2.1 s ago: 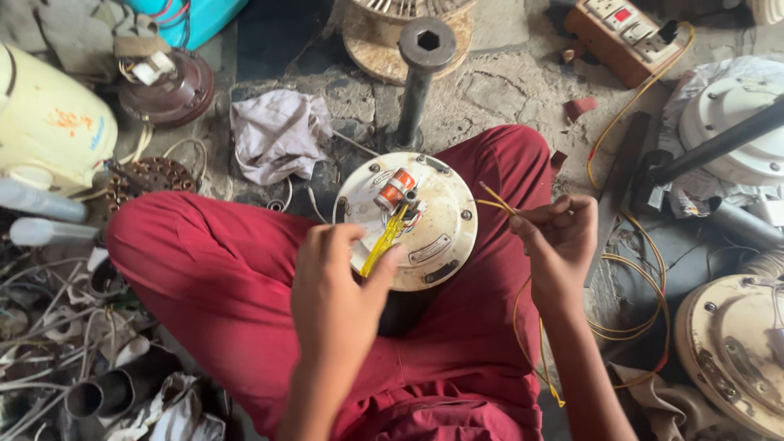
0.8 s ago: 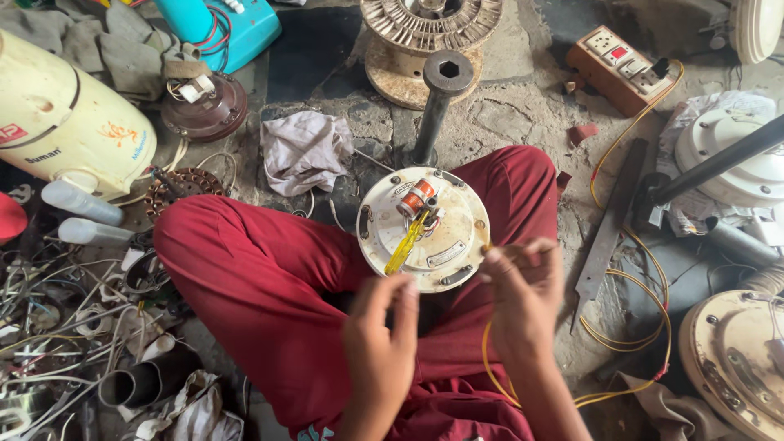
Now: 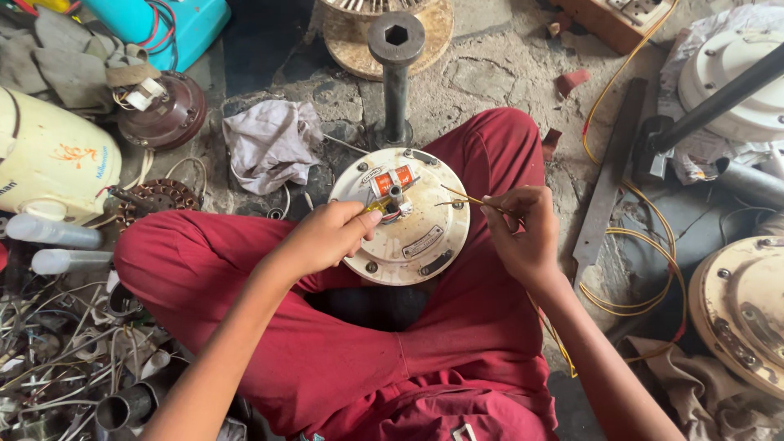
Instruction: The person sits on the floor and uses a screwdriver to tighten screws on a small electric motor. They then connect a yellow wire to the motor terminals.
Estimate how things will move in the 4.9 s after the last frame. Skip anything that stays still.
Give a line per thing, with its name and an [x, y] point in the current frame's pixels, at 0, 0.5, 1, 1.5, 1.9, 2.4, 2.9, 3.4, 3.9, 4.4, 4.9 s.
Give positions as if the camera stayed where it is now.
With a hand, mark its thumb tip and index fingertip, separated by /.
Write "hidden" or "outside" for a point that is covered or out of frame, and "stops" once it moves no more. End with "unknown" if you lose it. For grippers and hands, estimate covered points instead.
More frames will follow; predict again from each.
yellow-handled screwdriver: [379, 206] [385, 208] [392, 213] [397, 209] [395, 207] [396, 208] stops
yellow wire: [488, 205] [484, 214] [488, 221] [471, 225] [474, 221] [480, 214] [484, 216] [486, 217] [462, 213] stops
left hand: [371, 218]/[362, 240] [381, 218]/[378, 245] [390, 224]/[395, 254] [394, 220]/[404, 251] [390, 218]/[406, 247] [389, 220]/[406, 248] [390, 219]/[405, 248] [389, 219]/[404, 248] [389, 223]/[405, 252] [389, 224]/[408, 251] [392, 234]/[406, 259]
right hand: [488, 208]/[512, 203] [488, 219]/[510, 200] [489, 226]/[516, 207] [476, 224]/[493, 214] [478, 225]/[490, 206] [482, 220]/[481, 213] [482, 220]/[479, 225] [488, 220]/[481, 237] [462, 220]/[471, 213] [458, 220]/[468, 212] [462, 215]/[472, 202]

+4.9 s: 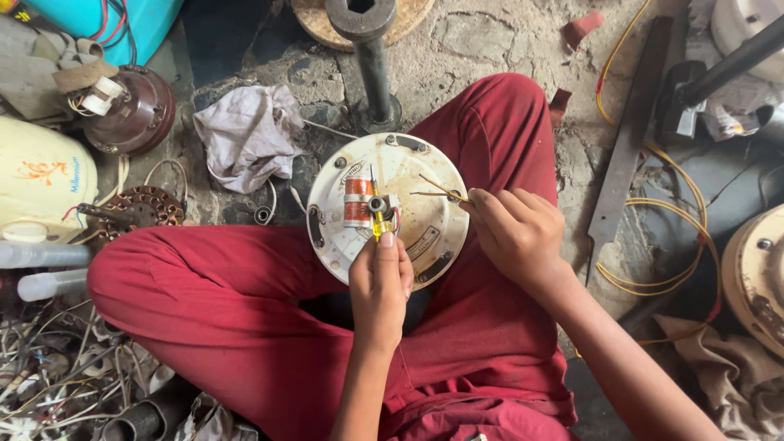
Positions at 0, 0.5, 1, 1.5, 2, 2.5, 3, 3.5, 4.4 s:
yellow-handled screwdriver: [379, 223] [376, 230] [373, 239] [371, 242] [371, 242] [370, 242] stops
yellow wire: [466, 201] [463, 210] [462, 214] [456, 219] [456, 219] [453, 222] stops
round white fan motor with orange capacitor: [387, 213] [391, 215] [389, 223] stops
left hand: [384, 238]/[403, 263] [382, 246]/[401, 270] [381, 257]/[401, 284] [378, 260]/[398, 285] [378, 260]/[397, 288] [374, 260]/[395, 287] [371, 260]/[393, 287] [367, 260]/[389, 285] [366, 258]/[387, 284]
right hand: [466, 207]/[476, 193] [463, 213]/[468, 199] [460, 217]/[468, 205] [456, 223]/[464, 210] [456, 221]/[462, 210] [451, 223]/[459, 209] [452, 226]/[456, 211] [447, 226]/[458, 210] [453, 226]/[456, 202]

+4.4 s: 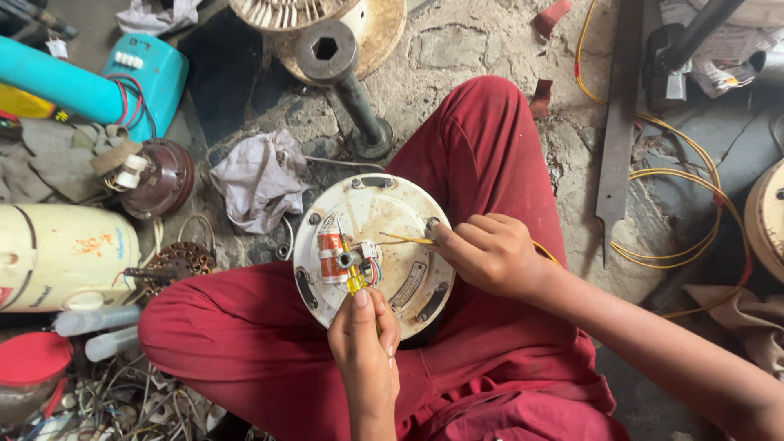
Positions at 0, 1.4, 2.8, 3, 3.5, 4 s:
yellow-handled screwdriver: [353, 276] [354, 279] [357, 279] [357, 281] [363, 277] [377, 270]
yellow wire: [431, 243] [425, 248] [434, 242] [433, 240] [457, 233] [531, 191]
round white fan motor with orange capacitor: [374, 257] [372, 263] [374, 260] [374, 264] [379, 262] [394, 258]
left hand: [355, 292]/[381, 314] [360, 296]/[385, 317] [363, 298]/[388, 319] [363, 300]/[389, 321] [367, 297]/[391, 318] [380, 286]/[400, 311]
right hand: [439, 245]/[434, 224] [441, 256]/[437, 233] [447, 253]/[447, 247] [455, 247]/[450, 240] [466, 239]/[472, 243] [532, 196]/[532, 224]

